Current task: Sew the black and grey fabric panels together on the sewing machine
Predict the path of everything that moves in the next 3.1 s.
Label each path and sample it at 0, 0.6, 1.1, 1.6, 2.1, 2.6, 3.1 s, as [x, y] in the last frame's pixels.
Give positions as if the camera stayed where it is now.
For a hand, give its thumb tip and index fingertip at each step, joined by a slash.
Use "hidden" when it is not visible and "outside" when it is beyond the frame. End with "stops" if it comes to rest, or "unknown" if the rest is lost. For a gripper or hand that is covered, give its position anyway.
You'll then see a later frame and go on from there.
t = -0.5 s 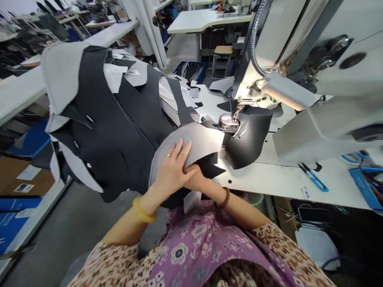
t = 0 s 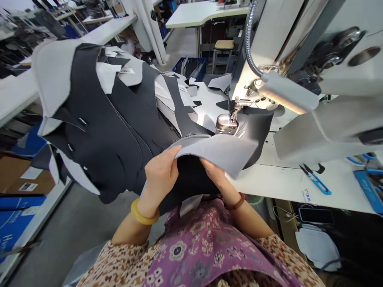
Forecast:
black and grey fabric panel: [194, 166] [197, 156] [209, 153] [212, 156] [219, 154] stops
left hand: [176, 155]/[184, 149] [183, 129]/[176, 132] [205, 123]/[197, 133] [225, 142]/[231, 127] [221, 131]/[234, 124] [222, 129]/[234, 125] [223, 128]/[235, 123]
right hand: [201, 155]/[200, 154] [212, 153]/[212, 151] [229, 134]/[228, 131] [231, 132]/[231, 131] [241, 120]/[248, 132] [241, 116]/[253, 129] [241, 114]/[251, 127]

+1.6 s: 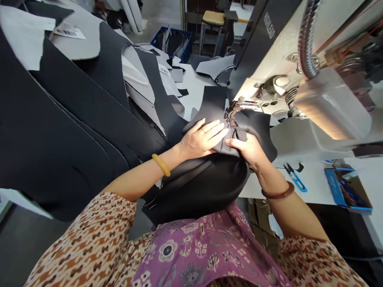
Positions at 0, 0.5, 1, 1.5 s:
black and grey fabric panel: [203, 171] [212, 168] stops
left hand: [219, 150]/[226, 132] [213, 136]/[230, 128] [215, 134]/[228, 128] [216, 132]/[231, 127]
right hand: [226, 140]/[226, 137] [238, 123]/[244, 137] [239, 120]/[250, 136] [239, 118]/[249, 133]

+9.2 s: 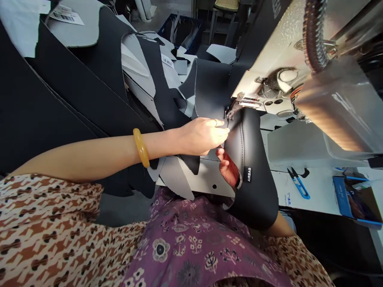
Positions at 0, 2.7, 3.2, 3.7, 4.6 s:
black and grey fabric panel: [251, 171] [284, 128] stops
black and grey fabric panel: [27, 112] [25, 62] [165, 171] [184, 190] [204, 172]
left hand: [214, 139]/[218, 141] outside [138, 206]/[130, 178] [178, 176]/[183, 167] [199, 127]/[197, 122]

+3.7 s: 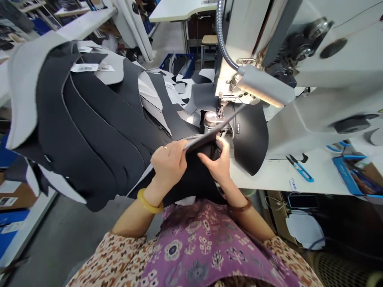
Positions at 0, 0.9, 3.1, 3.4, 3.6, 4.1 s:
black and grey fabric panel: [191, 169] [207, 159] [216, 154] [215, 156] [214, 156] [221, 160]
left hand: [185, 147]/[188, 145] [198, 123]/[196, 120] [213, 125]/[221, 121] [212, 125]/[220, 121] [204, 130]/[202, 118] [203, 158]/[205, 158]

